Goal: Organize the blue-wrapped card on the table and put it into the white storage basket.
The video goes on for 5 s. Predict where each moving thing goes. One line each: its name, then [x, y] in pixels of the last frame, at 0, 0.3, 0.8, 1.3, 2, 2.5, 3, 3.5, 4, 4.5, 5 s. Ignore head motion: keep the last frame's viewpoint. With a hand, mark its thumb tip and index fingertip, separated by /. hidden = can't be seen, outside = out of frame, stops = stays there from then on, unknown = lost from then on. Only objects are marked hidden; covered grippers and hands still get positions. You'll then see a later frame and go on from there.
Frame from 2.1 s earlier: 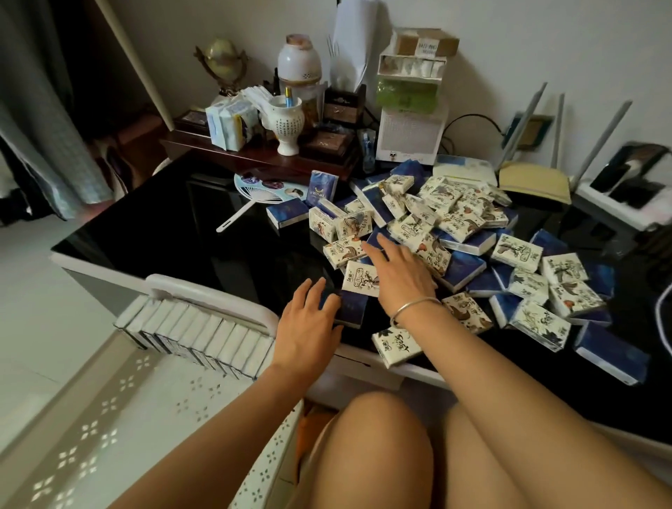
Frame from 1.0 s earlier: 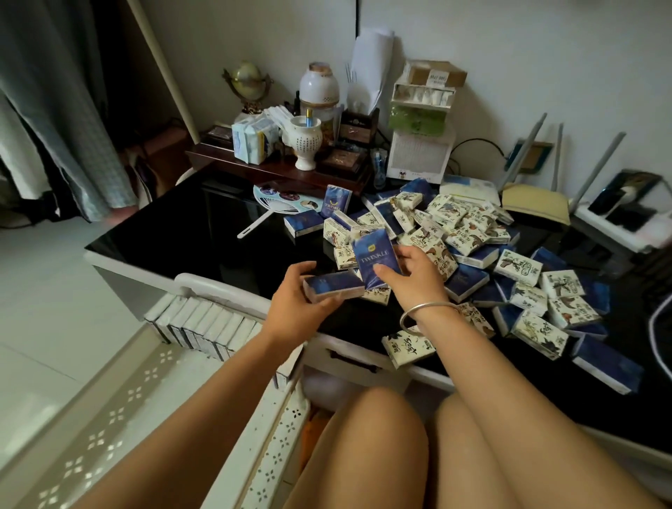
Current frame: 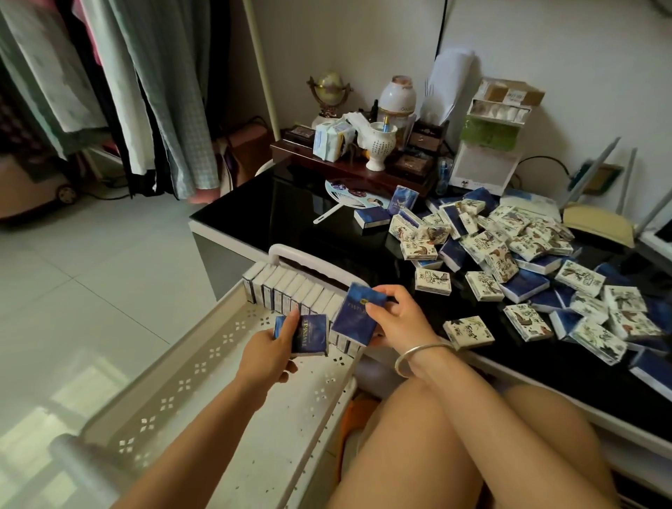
blue-wrapped card pack: [303, 334] [312, 355] [346, 357] [341, 363] stops
blue-wrapped card pack: [358, 314] [352, 321] [342, 310] [325, 346] [323, 349] [310, 344] [335, 349] [334, 353] [330, 353] stops
left hand: [296, 309]/[300, 344] [311, 328]/[291, 345] [327, 354]/[335, 364] [308, 333]/[323, 365] [314, 336]/[320, 350] [287, 348]/[301, 348] [333, 344]/[334, 341] [329, 339]/[324, 345] [402, 265]/[404, 266] [384, 225]/[378, 207] [374, 237]/[366, 218]
right hand: [365, 307]/[370, 294] [362, 313]/[369, 303] [339, 301]/[348, 289] [311, 350]/[326, 323] [358, 341]/[340, 309] [355, 337]/[340, 313] [356, 328]/[340, 312] [371, 321]/[353, 310] [447, 270]/[439, 257] [443, 269]/[443, 249] [456, 271]/[470, 241]

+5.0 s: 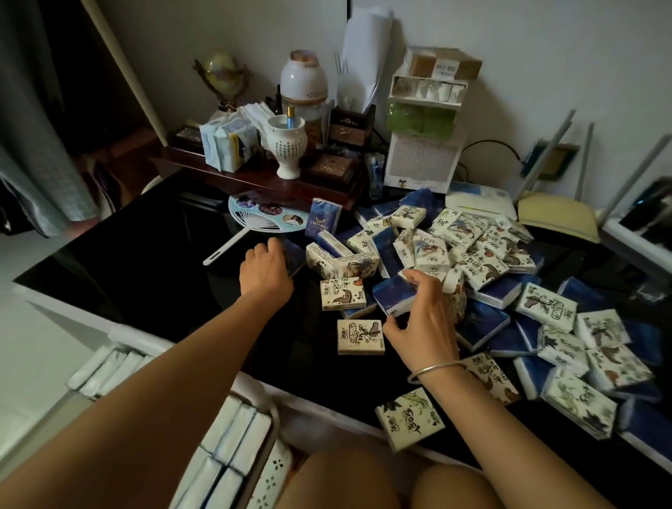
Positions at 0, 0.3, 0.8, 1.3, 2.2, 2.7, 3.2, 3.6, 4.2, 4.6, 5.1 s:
blue-wrapped card pack: [291, 255] [283, 260] [160, 376] [75, 465] [103, 480] [152, 467] [183, 463] [180, 460] hidden hidden hidden
blue-wrapped card pack: [396, 294] [372, 299] [246, 380] [162, 453] [141, 456] [173, 470] [192, 475] [185, 483] hidden hidden hidden
blue-wrapped card pack: [322, 218] [322, 218] [322, 218] [322, 218] [322, 218] [322, 218] [322, 218] [322, 218] [322, 218] [322, 218] [308, 228]
left hand: [288, 273]/[276, 248] [287, 283]/[258, 229] [182, 406]/[134, 344] [99, 467]/[82, 430] [98, 442]/[114, 408] [152, 451]/[158, 441] [186, 463]/[188, 444] [195, 469]/[187, 440] [270, 347]/[281, 342] [305, 224]/[307, 201] [307, 230]/[307, 205]
right hand: [390, 318]/[404, 275] [371, 330]/[399, 270] [258, 416]/[279, 334] [176, 472]/[172, 429] [134, 479]/[161, 384] [159, 489]/[172, 417] [176, 488]/[205, 414] [170, 505]/[202, 410] [318, 327]/[310, 322] [379, 236]/[371, 233] [332, 250]/[338, 236]

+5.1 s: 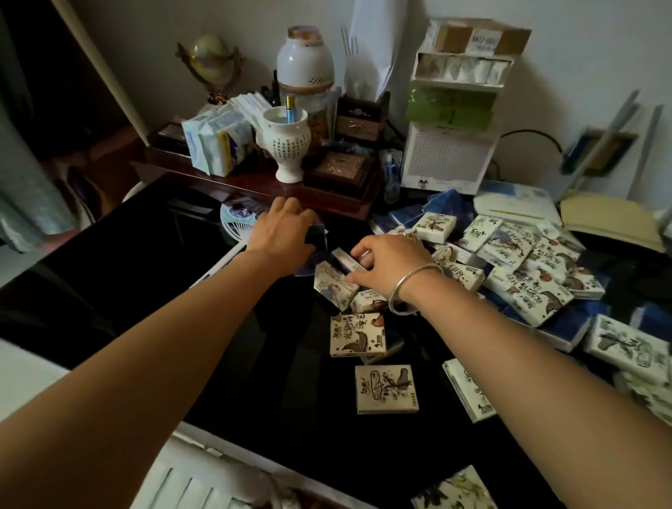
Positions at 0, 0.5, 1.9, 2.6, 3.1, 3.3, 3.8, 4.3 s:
blue-wrapped card pack: [314, 241] [271, 269] outside outside outside stops
blue-wrapped card pack: [350, 262] [331, 271] outside outside outside stops
blue-wrapped card pack: [539, 376] [539, 376] [539, 376] [539, 376] [539, 376] [539, 376] [539, 376] [525, 361]
left hand: [313, 244]/[313, 214] [258, 262]/[252, 246] outside outside outside outside [391, 407]/[395, 364] [391, 353]/[382, 319]
right hand: [345, 273]/[352, 253] [346, 269]/[356, 221] outside outside outside outside [538, 434]/[536, 383] [515, 384]/[529, 351]

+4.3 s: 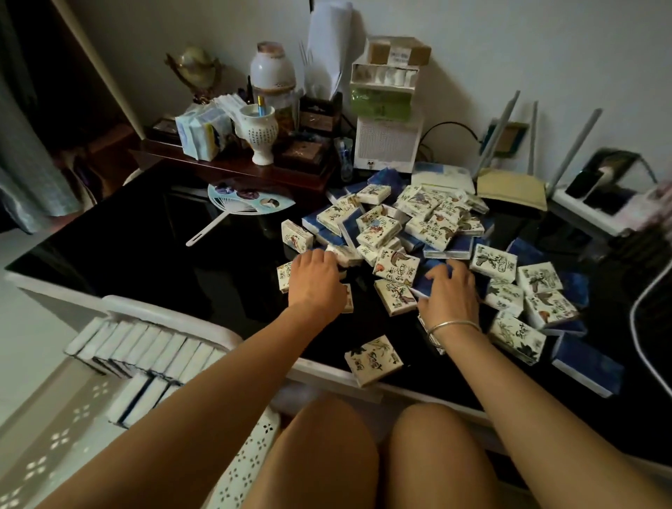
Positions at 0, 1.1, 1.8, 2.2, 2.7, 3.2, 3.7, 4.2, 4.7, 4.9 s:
blue-wrapped card pack: [338, 272] [209, 289] [1, 407] [46, 407] [93, 389] [118, 394] [110, 397] [102, 400] stops
blue-wrapped card pack: [429, 278] [250, 304] [76, 366] [104, 382] [110, 412] [108, 409] hidden hidden hidden hidden
left hand: [336, 276]/[331, 256] [224, 285]/[211, 253] outside/[10, 404] [44, 413]/[55, 403] [96, 404]/[67, 391] [105, 422]/[115, 381] [103, 373]/[123, 344] [306, 251]/[320, 237] [334, 244]/[316, 235] [344, 246]/[316, 228]
right hand: [424, 295]/[434, 273] [248, 306]/[242, 288] [86, 357]/[87, 328] [113, 368]/[92, 357] [144, 373]/[101, 380] [169, 363]/[123, 357] [184, 332]/[147, 328] [365, 245]/[361, 220] [347, 234]/[355, 214] [345, 229]/[354, 209]

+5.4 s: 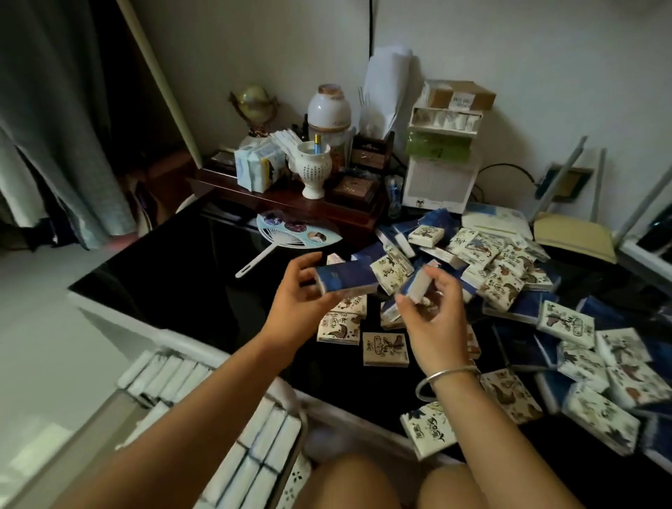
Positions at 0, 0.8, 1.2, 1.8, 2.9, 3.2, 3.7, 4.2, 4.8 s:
blue-wrapped card pack: [345, 277] [116, 419] [87, 421] [64, 439] [48, 452] [84, 438] [131, 415] [125, 419] [117, 423]
blue-wrapped card pack: [419, 288] [177, 384] [120, 406] [105, 394] [118, 397] [135, 431] stops
left hand: [342, 291]/[321, 254] [70, 382]/[120, 432] [44, 381]/[112, 431] [66, 390]/[40, 464] [60, 400]/[12, 484] [102, 393]/[44, 470] [121, 387]/[110, 413] [95, 395]/[96, 399] [403, 315]/[407, 310]
right hand: [397, 295]/[418, 269] [126, 409]/[173, 354] [78, 444]/[121, 329] [107, 359]/[127, 334] [111, 389]/[90, 379] [133, 414]/[117, 424] [166, 383]/[143, 395] [197, 377]/[169, 388] [459, 330]/[445, 309]

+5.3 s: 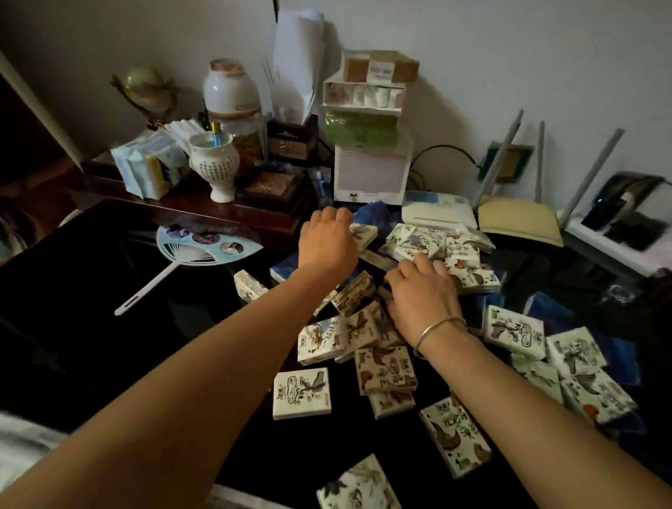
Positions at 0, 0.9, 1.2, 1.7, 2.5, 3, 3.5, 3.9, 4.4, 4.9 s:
blue-wrapped card pack: [322, 248] [316, 255] [247, 326] outside outside outside outside outside outside outside
blue-wrapped card pack: [390, 293] [390, 286] [319, 344] outside outside outside outside outside outside outside
left hand: [345, 237]/[347, 216] [312, 263]/[299, 257] [228, 357]/[221, 339] outside outside outside outside outside outside outside
right hand: [389, 285]/[386, 271] [392, 279]/[394, 270] [347, 315]/[337, 289] [25, 486]/outside outside outside outside outside outside outside

